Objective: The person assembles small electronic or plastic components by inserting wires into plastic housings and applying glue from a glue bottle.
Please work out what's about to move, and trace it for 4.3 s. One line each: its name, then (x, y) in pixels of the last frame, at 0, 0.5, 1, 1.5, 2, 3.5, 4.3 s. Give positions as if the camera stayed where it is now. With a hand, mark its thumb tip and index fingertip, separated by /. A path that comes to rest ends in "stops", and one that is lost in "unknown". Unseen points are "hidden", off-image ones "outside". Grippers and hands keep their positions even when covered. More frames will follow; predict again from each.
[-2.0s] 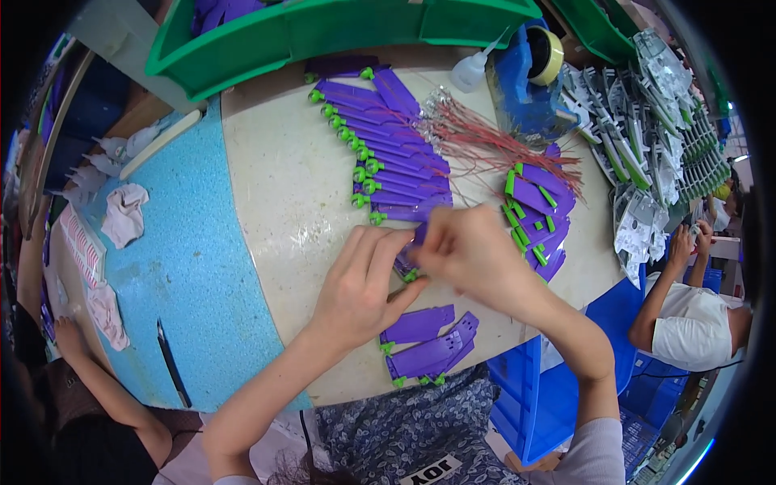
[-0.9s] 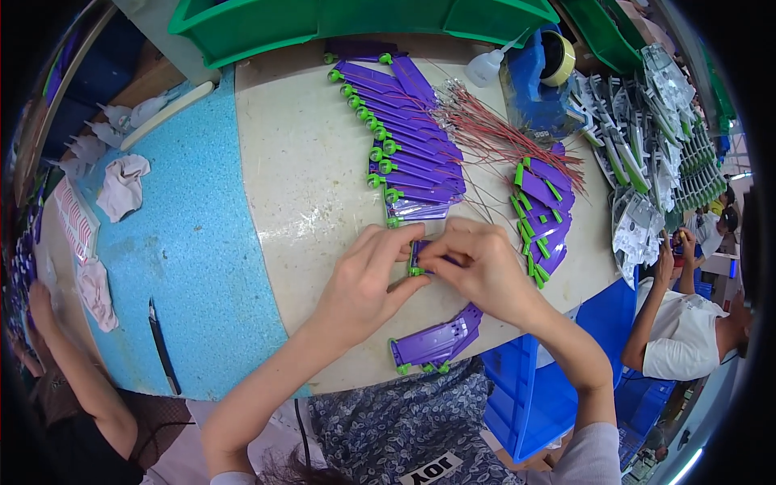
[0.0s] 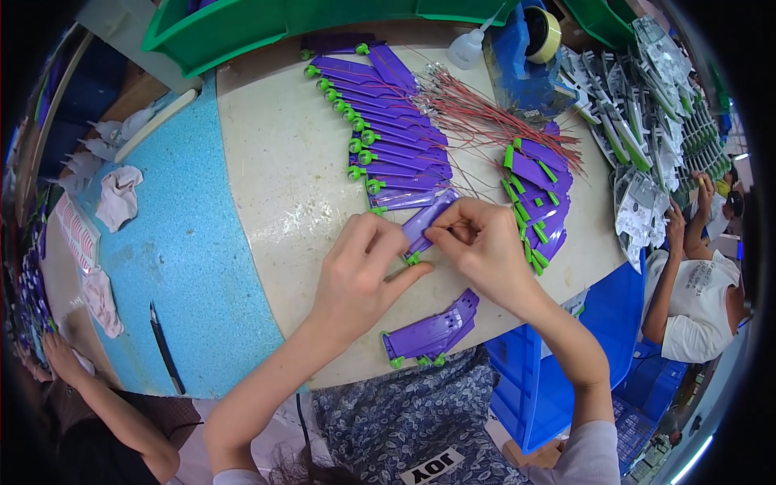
left hand: (415, 269)/(401, 247) (416, 272)/(402, 256) (417, 273)/(430, 219) (423, 273)/(424, 229) (423, 267)/(414, 249) (412, 263)/(408, 244) (417, 259)/(429, 229)
right hand: (433, 236)/(437, 236) (579, 98)/(579, 95) (548, 131)/(552, 144) (439, 250)/(418, 244) (465, 250)/(426, 258) (448, 254)/(423, 241) (473, 210)/(480, 188)

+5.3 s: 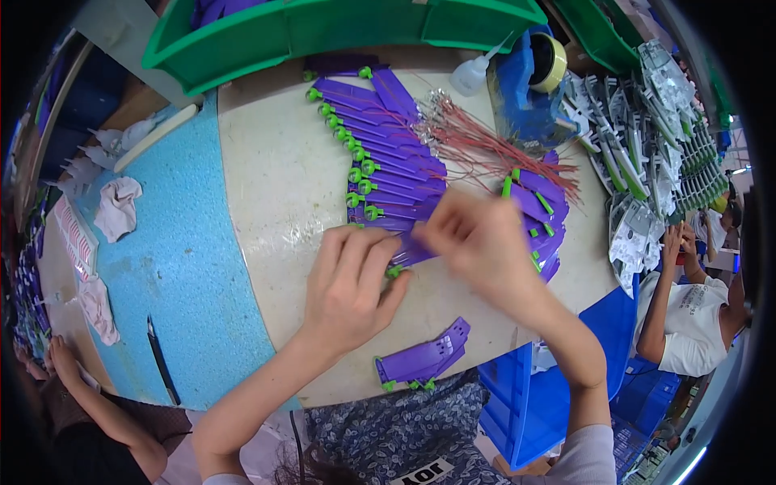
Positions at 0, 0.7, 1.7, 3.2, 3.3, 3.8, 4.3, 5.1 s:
purple housing with green tip: (415, 247) (439, 229) stops
purple housing with green tip: (415, 361) (423, 273) (421, 278) (428, 270) (425, 269) (413, 279) (400, 240) (400, 240)
purple housing with green tip: (446, 347) (446, 347) (446, 347) (446, 347) (446, 347) (446, 347) (442, 346) (414, 279)
left hand: (402, 279)/(397, 245) (405, 302)/(407, 262) (418, 304)/(412, 258) (422, 303)/(432, 240) (420, 302)/(428, 252) (416, 300)/(412, 257) (440, 380)/(444, 353) (409, 306)/(410, 257)
right hand: (419, 244)/(431, 245) (482, 155)/(494, 133) (417, 289)/(403, 284) (446, 297)/(426, 282) (436, 285)/(418, 272) (423, 267)/(436, 273) (443, 111)/(446, 107) (415, 285)/(420, 281)

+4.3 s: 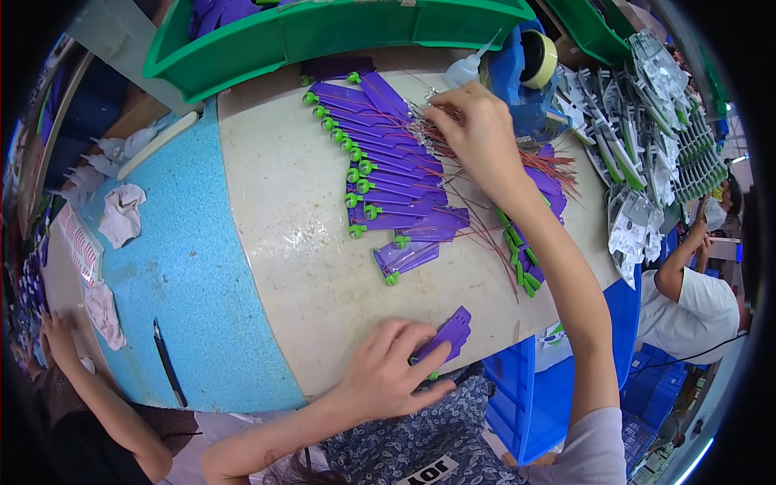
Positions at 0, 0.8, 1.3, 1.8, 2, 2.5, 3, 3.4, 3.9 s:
purple housing with green tip: (443, 339) (413, 274) (422, 282) (425, 265) (432, 261) (424, 270) (428, 265) stops
left hand: (442, 373)/(444, 346) (409, 302)/(407, 253) (414, 308)/(409, 268) (417, 306)/(403, 292) (423, 311)/(416, 290) (416, 312)/(426, 265) (421, 307)/(433, 247) (420, 302)/(423, 277) (419, 300)/(437, 264)
right hand: (434, 112)/(437, 108) (413, 281)/(418, 277) (422, 300)/(414, 294) (437, 269)/(443, 266) (459, 251)/(461, 237) (539, 132)/(548, 157) (433, 298)/(417, 285) (465, 255)/(470, 246) (459, 244)/(466, 238)

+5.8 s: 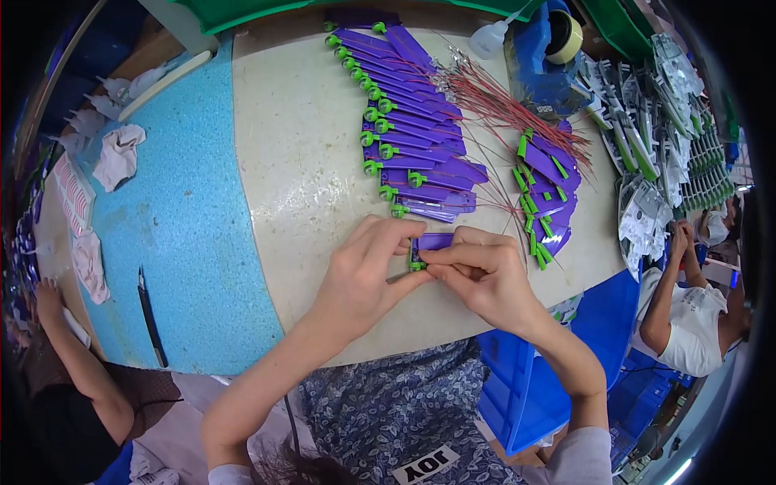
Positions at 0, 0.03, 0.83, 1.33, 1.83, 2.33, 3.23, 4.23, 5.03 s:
white glue bottle: (489, 40) (489, 40) (489, 40) (489, 40) (489, 40) (489, 40) (489, 40) (522, 143) (484, 149)
purple housing with green tip: (436, 249) (436, 248) (436, 237) (443, 234) (438, 237) (445, 232) (427, 241) hidden hidden
purple housing with green tip: (410, 48) (410, 48) (410, 48) (410, 48) (410, 48) (410, 48) (407, 49) (392, 131) (369, 133)
left hand: (425, 273)/(421, 226) (426, 273)/(421, 227) (423, 279)/(414, 242) (418, 286)/(411, 266) (419, 286)/(416, 259) (429, 274)/(449, 215) (406, 91)/(381, 42) (355, 119)/(370, 89) (352, 166)/(340, 95)
right hand: (437, 272)/(425, 259) (438, 272)/(424, 258) (440, 267)/(432, 260) (488, 207)/(489, 190) (559, 107)/(561, 124) (438, 268)/(423, 250) (480, 53)/(510, 36) (508, 153)/(507, 121) (461, 159)/(469, 156)

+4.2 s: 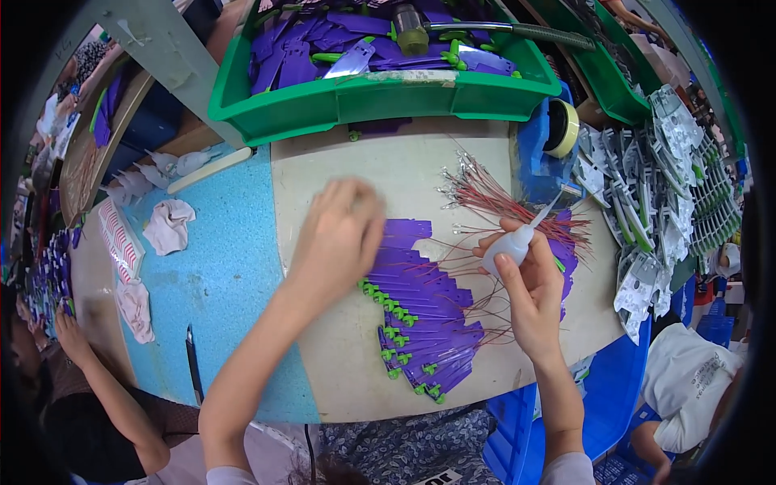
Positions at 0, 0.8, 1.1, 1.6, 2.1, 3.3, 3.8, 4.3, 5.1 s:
white glue bottle: (508, 250) (475, 258) (464, 247) (464, 241) (469, 256) (450, 258) (445, 261) (469, 269) (484, 269)
purple housing with green tip: (403, 232) (381, 239) (378, 237) (376, 236) (371, 232) (350, 181) stops
purple housing with green tip: (398, 261) (398, 261) (398, 261) (398, 261) (398, 261) (360, 244) (336, 195) stops
purple housing with green tip: hidden hidden hidden hidden hidden (369, 283) (368, 263) (354, 257) (336, 209)
purple housing with green tip: hidden hidden hidden hidden hidden hidden (385, 293) (385, 293) (361, 253)
left hand: (372, 221)/(384, 192) (369, 264)/(357, 205) (371, 264)/(351, 199) (370, 265)/(356, 201) (360, 258)/(356, 202) (345, 274)/(344, 242) (342, 293)/(340, 270) (349, 305)/(341, 279) (346, 297)/(337, 277)
right hand: (498, 256)/(500, 223) (458, 262)/(466, 257) (449, 252)/(458, 246) (453, 244)/(459, 247) (459, 264)/(467, 259) (445, 266)/(453, 255) (435, 264)/(441, 251) (463, 274)/(470, 268) (468, 275)/(473, 265)

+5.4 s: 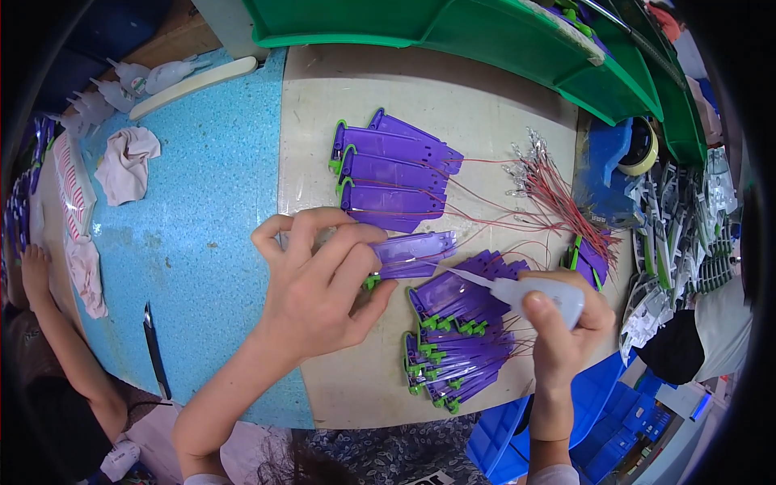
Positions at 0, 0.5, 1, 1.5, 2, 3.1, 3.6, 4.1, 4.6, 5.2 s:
white glue bottle: (546, 299) (554, 294) (532, 284) (590, 306) (532, 276) (532, 302) (563, 312) (554, 317) (529, 315) (545, 341)
purple housing with green tip: (411, 255) (409, 250) (379, 135) (379, 135) (379, 135) (379, 135) hidden hidden hidden hidden
purple housing with green tip: (450, 286) (450, 286) (414, 261) (403, 168) stops
purple housing with green tip: hidden hidden (486, 293) (486, 293) (422, 255) (365, 176) stops
purple housing with green tip: hidden hidden hidden hidden (480, 292) (428, 265) (426, 250) (411, 206) stops
purple housing with green tip: hidden hidden hidden hidden hidden (497, 283) (497, 283) (421, 264) (419, 264) (419, 241)
purple housing with green tip: hidden hidden hidden hidden (460, 319) (460, 319) (460, 319) (460, 319) (460, 319) (433, 293)
left hand: (378, 286)/(369, 274) (391, 311)/(377, 288) (376, 289)/(371, 277) (403, 304)/(411, 267) (387, 281)/(381, 262) (385, 286)/(386, 267) (388, 271)/(392, 245) (391, 286)/(381, 267) (388, 290)/(381, 271) (390, 310)/(383, 302)
right hand: (524, 295)/(527, 276) (537, 292)/(536, 283) (511, 283)/(518, 270) (583, 300)/(567, 285) (509, 272)/(515, 263) (512, 296)/(519, 284) (544, 309)/(545, 298) (538, 313)/(537, 296) (515, 314)/(521, 304) (517, 332)/(526, 321)

